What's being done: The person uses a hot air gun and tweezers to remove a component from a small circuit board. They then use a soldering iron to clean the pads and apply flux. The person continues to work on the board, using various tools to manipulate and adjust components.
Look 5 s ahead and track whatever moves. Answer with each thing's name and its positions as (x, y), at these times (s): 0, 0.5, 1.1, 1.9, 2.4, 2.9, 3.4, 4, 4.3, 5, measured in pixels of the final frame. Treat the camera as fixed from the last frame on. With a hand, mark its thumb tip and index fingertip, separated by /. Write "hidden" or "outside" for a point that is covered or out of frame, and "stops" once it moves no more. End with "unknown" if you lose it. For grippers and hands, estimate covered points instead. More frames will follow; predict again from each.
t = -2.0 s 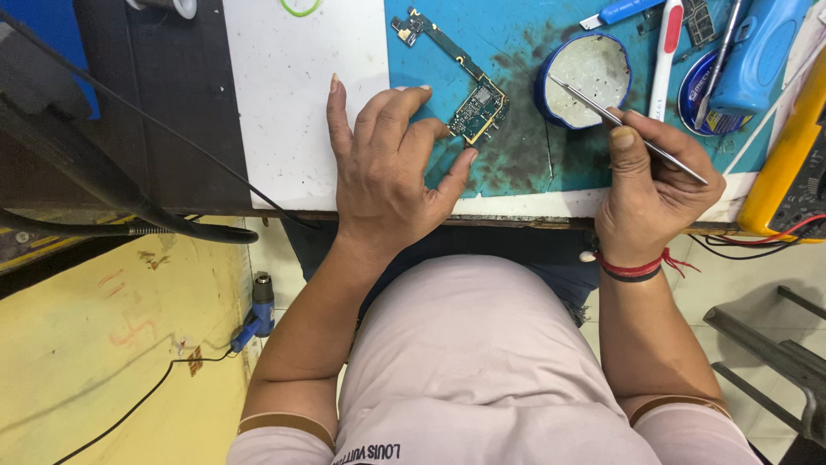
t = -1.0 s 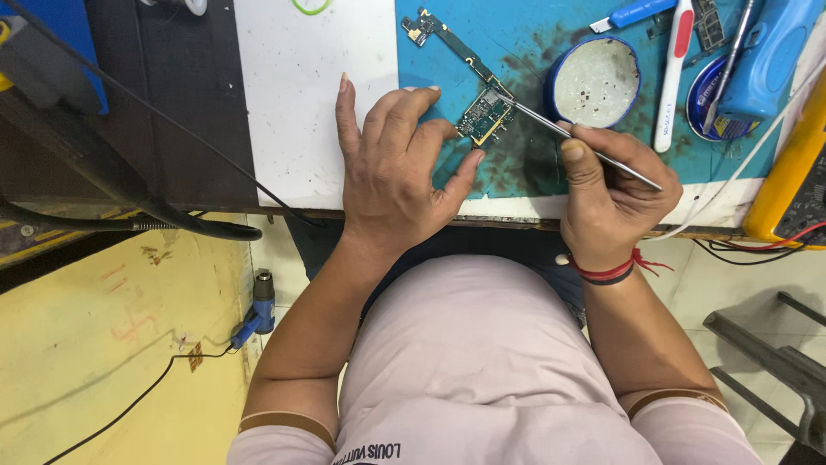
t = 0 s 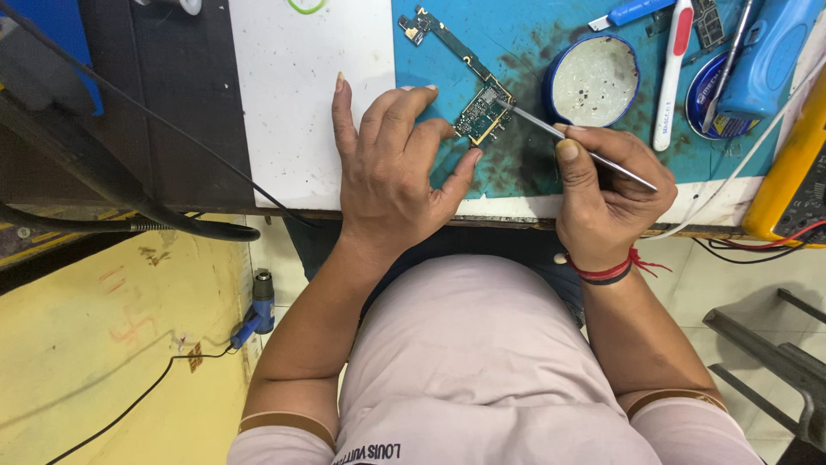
left hand: (475, 155)/(444, 133) (477, 155)/(445, 130) (477, 154)/(446, 132) (477, 156)/(445, 132) (476, 155)/(445, 133) (476, 154)/(445, 132) (475, 154)/(443, 132) (475, 155)/(444, 133) (475, 154)/(443, 136) (459, 148)/(442, 143)

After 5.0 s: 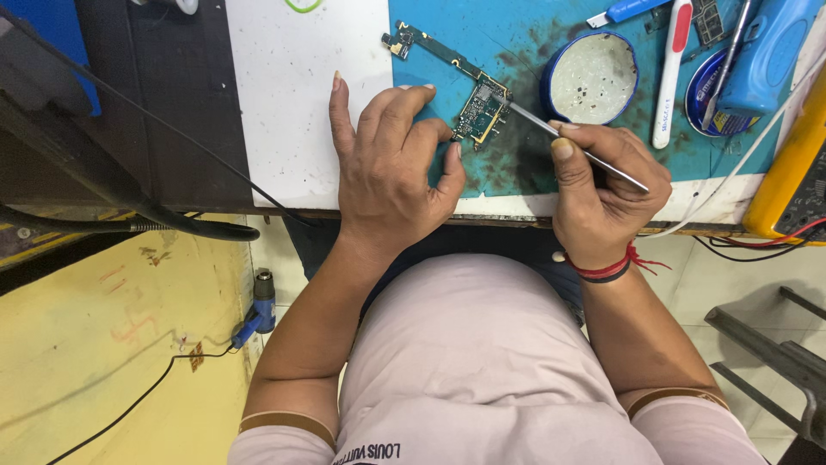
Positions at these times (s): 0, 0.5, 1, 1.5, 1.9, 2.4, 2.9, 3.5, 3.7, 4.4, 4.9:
metal tweezers: (572, 143) (564, 144) (561, 139) (517, 217) (393, 222) (347, 100) (359, 105) (382, 127) (386, 132) stops
green soldering iron: hidden hidden hidden hidden hidden hidden hidden (557, 190) (548, 190) (543, 178) (543, 177)
left hand: (457, 147)/(441, 142) (454, 145)/(442, 144) (453, 145)/(442, 142) (466, 197)/(488, 171) (422, 193)/(425, 182) (413, 109)/(405, 88) (419, 111)/(418, 101) (433, 116)/(431, 109) stops
right hand: (554, 137)/(561, 133) (548, 139)/(555, 130) (546, 141)/(555, 131) (492, 219)/(511, 211) (666, 240)/(715, 185) unknown

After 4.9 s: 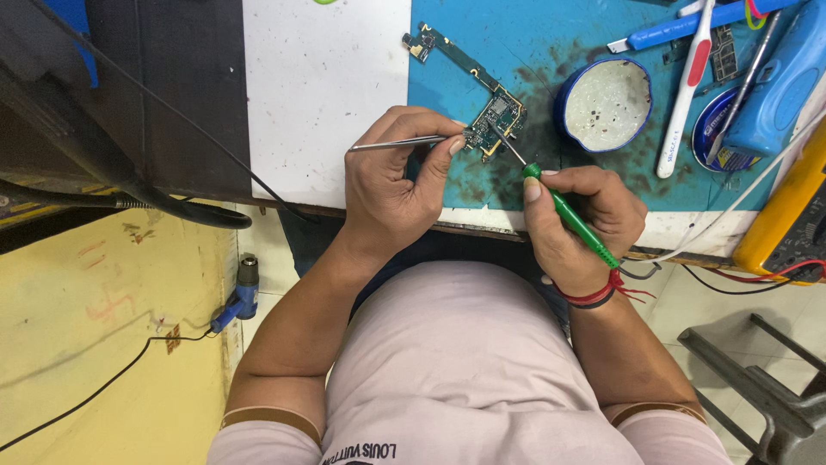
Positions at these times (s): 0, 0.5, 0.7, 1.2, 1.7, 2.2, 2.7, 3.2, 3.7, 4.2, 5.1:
metal tweezers: (409, 142) (410, 140) (411, 140) (410, 145) (412, 144) (412, 142) (416, 142) (360, 104) (341, 125) stops
green soldering iron: (556, 201) (562, 202) (559, 190) (560, 189) (562, 188) (563, 191) (589, 203) (641, 254) outside (776, 147) (767, 76)
light blue plastic bottle: (779, 80) (779, 80) (779, 80) (779, 80) (779, 80) (779, 80) (779, 80) (779, 80) (779, 80) (779, 80) outside
left hand: (460, 137)/(458, 129) (461, 136)/(459, 128) (462, 136)/(459, 127) (461, 137)/(459, 129) (461, 138)/(459, 130) (459, 137)/(460, 131) (466, 139)/(461, 134) (369, 117)/(355, 105) (560, 293)/(568, 265) (602, 293)/(611, 277) (623, 211)/(633, 185)
right hand: (535, 181)/(550, 179) (543, 178)/(558, 176) (542, 173)/(558, 169) (542, 171)/(557, 168) (545, 170)/(559, 168) (548, 170)/(560, 169) (562, 183)/(572, 157) (608, 246)/(632, 218) (774, 309)/outside (729, 149)/(780, 117) (687, 119)/(777, 35)

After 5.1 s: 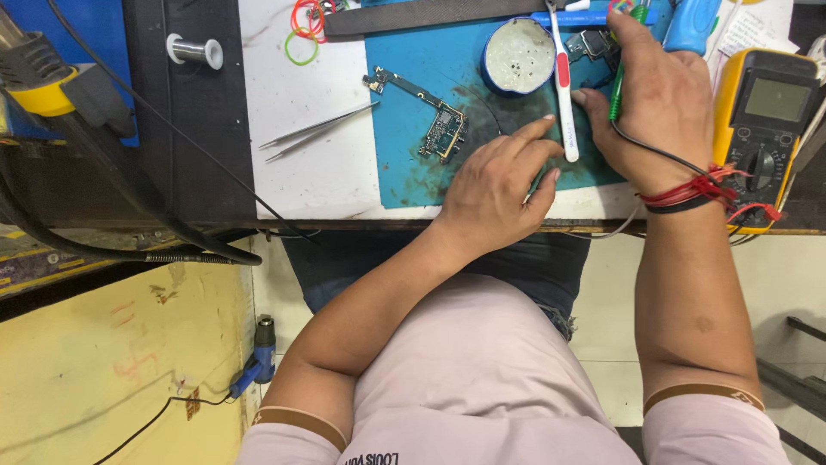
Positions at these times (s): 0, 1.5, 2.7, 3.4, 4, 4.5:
L-shaped circuit board with gold trim: (440, 121) (407, 94) (399, 92) stops
green soldering iron: (627, 52) hidden (527, 181) (524, 174) (543, 192) (530, 196)
circuit board with silver shield frames: (591, 46) hidden (451, 183) (452, 136) stops
left hand: (554, 176)/(554, 153) (420, 126)/(402, 90) (446, 207)/(438, 146) (439, 163)/(439, 114) (459, 176)/(435, 126) (455, 174)/(443, 125)
right hand: (588, 98)/(617, 21) (787, 83)/(789, 60) (488, 205)/(502, 169) (493, 180)/(503, 156) (532, 182)/(542, 168) (514, 184)/(525, 183)

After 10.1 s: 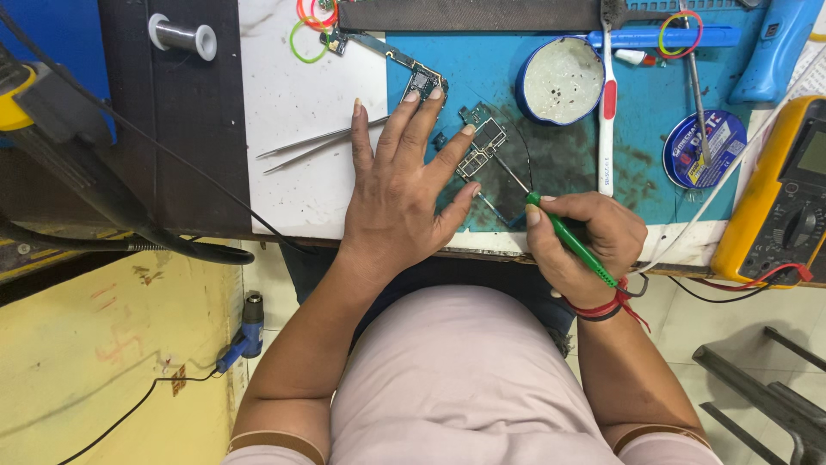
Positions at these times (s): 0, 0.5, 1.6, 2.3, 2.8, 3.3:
green soldering iron: (554, 221) (555, 222) (554, 223) (559, 215) (577, 220) (648, 276)
circuit board with silver shield frames: (480, 149) (480, 149) (480, 149) (480, 149) (481, 147) (478, 126)
left hand: (477, 191)/(467, 136) (477, 190)/(467, 135) (477, 190)/(468, 135) (478, 189)/(468, 134) (471, 190)/(457, 145) (531, 290)/(525, 268)
right hand: (535, 206)/(549, 204) (537, 206)/(551, 207) (537, 209)/(549, 208) (541, 201)/(554, 200) (561, 206)/(579, 201) (642, 257)/(671, 242)

